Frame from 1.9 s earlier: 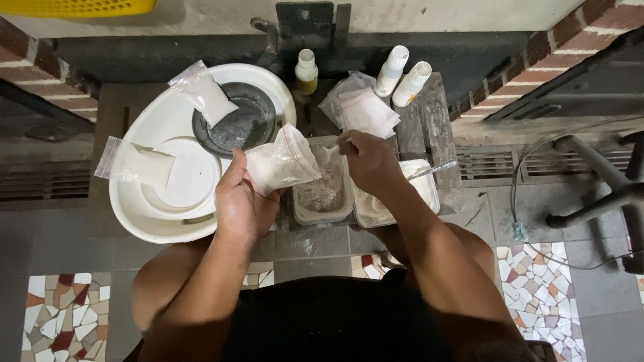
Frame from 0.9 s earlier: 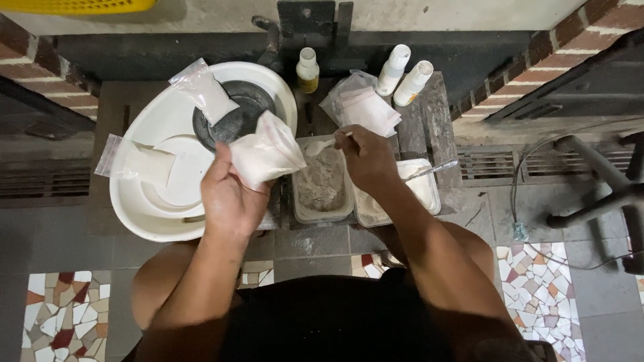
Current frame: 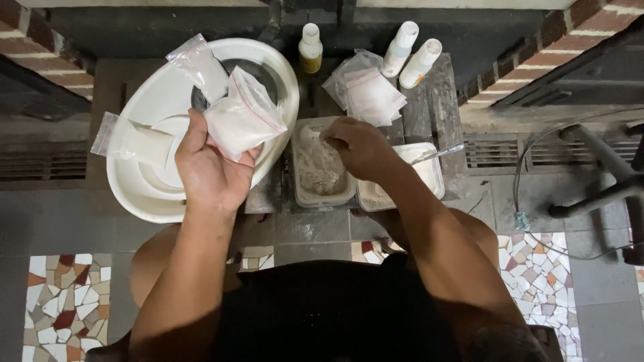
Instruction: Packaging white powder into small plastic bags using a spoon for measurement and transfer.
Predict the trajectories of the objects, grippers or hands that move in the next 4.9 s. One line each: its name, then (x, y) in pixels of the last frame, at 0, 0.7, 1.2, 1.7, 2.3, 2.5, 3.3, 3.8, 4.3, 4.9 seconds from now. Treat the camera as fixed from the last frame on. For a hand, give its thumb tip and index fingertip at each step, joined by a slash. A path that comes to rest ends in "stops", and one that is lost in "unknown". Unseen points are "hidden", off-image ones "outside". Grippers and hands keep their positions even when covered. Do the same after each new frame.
small zip bag of white powder: (245, 117) (251, 117) (253, 119) (258, 124) (260, 125) (261, 125) (261, 125) (260, 124) (258, 123) (274, 147)
white plastic spoon: (322, 138) (326, 132) (348, 126) (348, 131) (339, 157) (335, 165) (310, 183) (310, 173) (321, 151) (324, 139)
left hand: (190, 109)/(224, 96) (196, 107)/(229, 98) (198, 107)/(232, 100) (206, 109)/(239, 101) (211, 110)/(245, 103) (210, 109)/(243, 103) (209, 110)/(244, 103) (207, 110)/(244, 104) (204, 108)/(240, 102) (232, 136)/(258, 129)
right hand: (328, 141)/(325, 137) (338, 133)/(332, 127) (360, 129)/(352, 122) (353, 138)/(358, 141) (348, 159)/(345, 156) (345, 173)/(346, 175) (309, 177)/(322, 191) (309, 166)/(312, 176) (317, 145)/(320, 159) (323, 133)/(325, 151)

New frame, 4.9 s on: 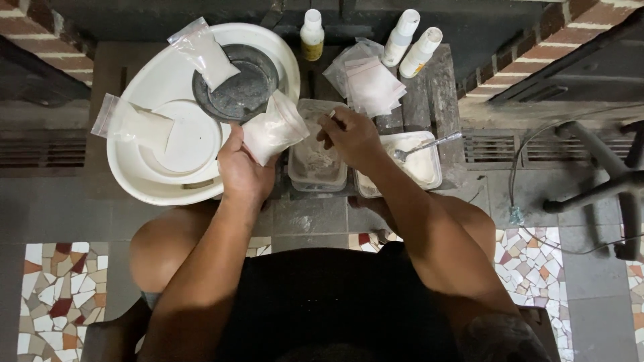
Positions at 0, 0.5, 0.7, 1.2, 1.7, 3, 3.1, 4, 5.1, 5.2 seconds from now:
small zip bag of white powder: (274, 130) (278, 132) (278, 131) (266, 117) (264, 116) (264, 116) (265, 115) (268, 117) (271, 118) (273, 118)
white plastic spoon: (324, 123) (326, 114) (328, 112) (327, 109) (330, 107) (338, 112) (339, 112) (347, 110) stops
left hand: (233, 118)/(258, 111) (239, 125)/(263, 123) (235, 125)/(261, 123) (223, 109)/(251, 102) (219, 104)/(252, 97) (217, 103)/(250, 99) (218, 104)/(252, 99) (217, 106)/(254, 103) (221, 101)/(258, 105) (222, 102)/(259, 105)
right hand: (322, 116)/(324, 134) (332, 107)/(327, 108) (331, 106)/(327, 104) (334, 104)/(330, 99) (337, 102)/(334, 100) (347, 107)/(347, 102) (343, 106)/(344, 100) (360, 98)/(362, 101) (354, 101)/(358, 108) (353, 105)/(360, 113)

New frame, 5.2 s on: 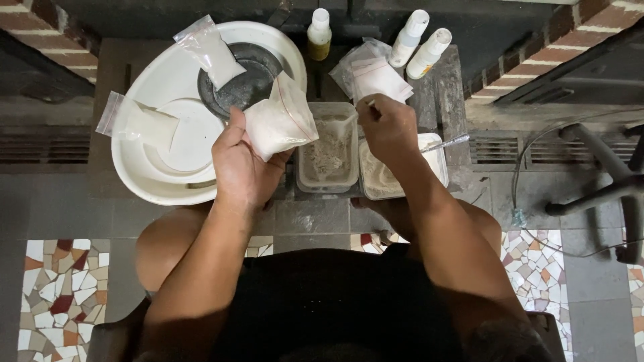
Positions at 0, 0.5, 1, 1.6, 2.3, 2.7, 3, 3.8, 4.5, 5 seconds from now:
small zip bag of white powder: (281, 120) (285, 121) (298, 120) (309, 127) (308, 127) (291, 121) (293, 123) (305, 126) (334, 139) (330, 138)
white plastic spoon: (355, 115) (366, 109) (408, 91) (395, 97) (376, 111) (391, 95) (348, 118) hidden hidden hidden
left hand: (230, 103)/(266, 106) (246, 103)/(273, 106) (259, 97)/(283, 102) (272, 102)/(295, 109) (264, 102)/(295, 106) (245, 100)/(279, 102) (248, 99)/(284, 99) (265, 106)/(289, 110) (350, 172)/(350, 142) (345, 156)/(343, 145)
right hand: (360, 106)/(367, 115) (390, 93)/(378, 100) (457, 64)/(453, 70) (426, 76)/(421, 87) (407, 112)/(396, 113) (413, 95)/(404, 99) (341, 113)/(354, 121) (326, 139)/(332, 123) (349, 129)/(348, 128) (344, 131)/(344, 128)

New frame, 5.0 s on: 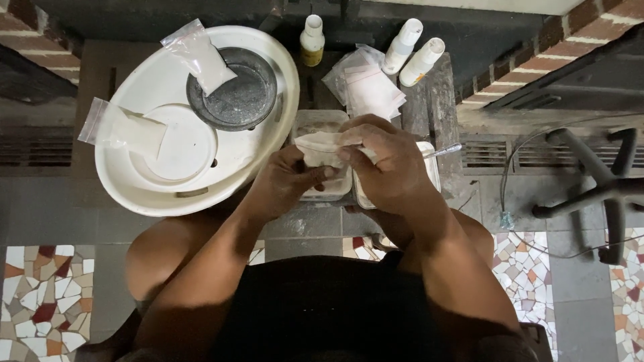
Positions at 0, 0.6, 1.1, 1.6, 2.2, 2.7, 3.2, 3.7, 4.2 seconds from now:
small zip bag of white powder: (324, 152) (327, 157) (325, 156) (324, 152) (329, 145) (313, 123) (300, 127) (293, 124) (290, 124)
left hand: (338, 170)/(337, 158) (338, 178)/(334, 168) (333, 166)/(334, 158) (323, 147)/(326, 159) (328, 163)/(322, 153) (272, 126)/(291, 118) (254, 125)/(284, 122) (245, 120)/(277, 115) (241, 121)/(269, 118)
right hand: (338, 146)/(338, 143) (324, 155)/(328, 151) (324, 153)/(326, 148) (342, 137)/(348, 133) (359, 123)/(367, 125) (350, 121)/(362, 123) (346, 130)/(360, 107) (347, 114)/(349, 115) (370, 113)/(361, 117)

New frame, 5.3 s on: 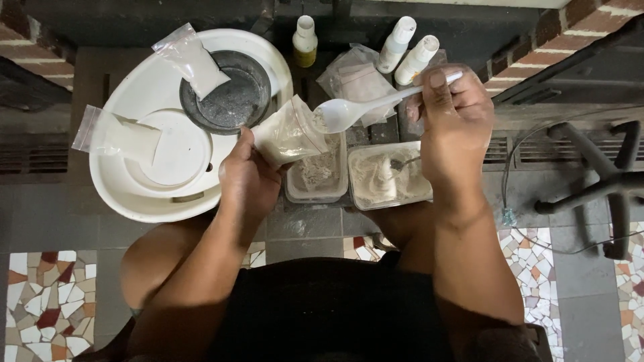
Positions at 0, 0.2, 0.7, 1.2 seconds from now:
small zip bag of white powder: (290, 134) (292, 136) (297, 136) (272, 122)
white plastic spoon: (384, 101) (381, 102) (352, 124) (407, 99)
left hand: (246, 127)/(268, 122) (246, 127)/(266, 121) (251, 130)/(272, 120) (228, 124)/(251, 120)
right hand: (434, 70)/(421, 90) (423, 78)/(421, 92) (383, 120)/(376, 121) (463, 85)/(446, 101)

